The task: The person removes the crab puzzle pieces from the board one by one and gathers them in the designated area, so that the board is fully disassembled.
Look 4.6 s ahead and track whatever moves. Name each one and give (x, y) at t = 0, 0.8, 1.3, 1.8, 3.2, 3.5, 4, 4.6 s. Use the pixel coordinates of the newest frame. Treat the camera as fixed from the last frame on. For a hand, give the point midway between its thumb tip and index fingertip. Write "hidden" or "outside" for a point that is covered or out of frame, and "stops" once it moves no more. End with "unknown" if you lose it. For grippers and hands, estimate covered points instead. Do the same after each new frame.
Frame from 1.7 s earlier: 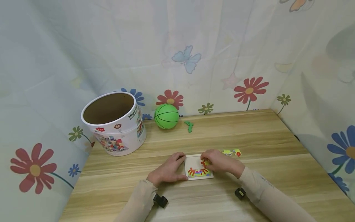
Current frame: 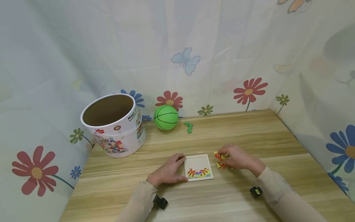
yellow puzzle piece with red claw section: (223, 157) (232, 159) (239, 161) (241, 163) (242, 165) hidden hidden hidden
right hand: (216, 157) (226, 158) (231, 160) (235, 161) (235, 164) (231, 159) (215, 156) (198, 161)

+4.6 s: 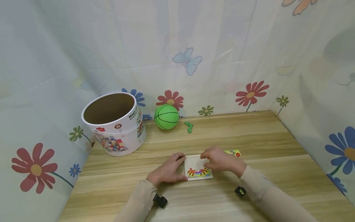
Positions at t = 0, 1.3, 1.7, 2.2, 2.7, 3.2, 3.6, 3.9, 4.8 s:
corner puzzle piece with red crab legs: (191, 173) (191, 173) (191, 173) (191, 172) (191, 172) (192, 171) (192, 171) (192, 170) (198, 168)
right hand: (199, 160) (188, 171) (188, 172) (188, 172) (187, 172) (187, 171) (187, 171) (186, 171) (192, 168)

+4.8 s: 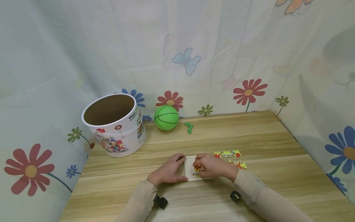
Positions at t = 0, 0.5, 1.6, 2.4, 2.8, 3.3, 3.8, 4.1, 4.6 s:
corner puzzle piece with red crab legs: (199, 168) (206, 168) (220, 173) (223, 178) stops
right hand: (192, 168) (201, 168) (215, 172) (219, 177) (219, 178) (219, 178) (218, 177) (216, 173) (207, 168)

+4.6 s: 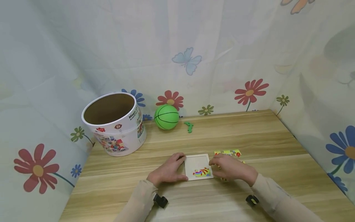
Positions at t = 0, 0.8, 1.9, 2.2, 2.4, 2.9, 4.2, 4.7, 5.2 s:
right hand: (207, 168) (199, 166) (192, 167) (193, 169) stops

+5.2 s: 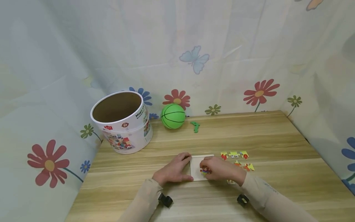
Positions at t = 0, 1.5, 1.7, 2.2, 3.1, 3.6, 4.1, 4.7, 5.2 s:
puzzle piece with purple and blue stripes: (205, 171) (225, 169) (229, 171) (235, 175) (240, 177) stops
right hand: (199, 170) (219, 169) (223, 170) (228, 173) (234, 176) stops

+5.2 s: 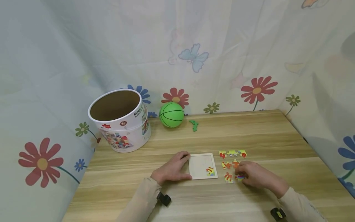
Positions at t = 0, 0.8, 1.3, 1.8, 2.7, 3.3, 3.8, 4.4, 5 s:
right hand: (233, 176) (225, 171) (217, 169) (213, 169) (207, 170) stops

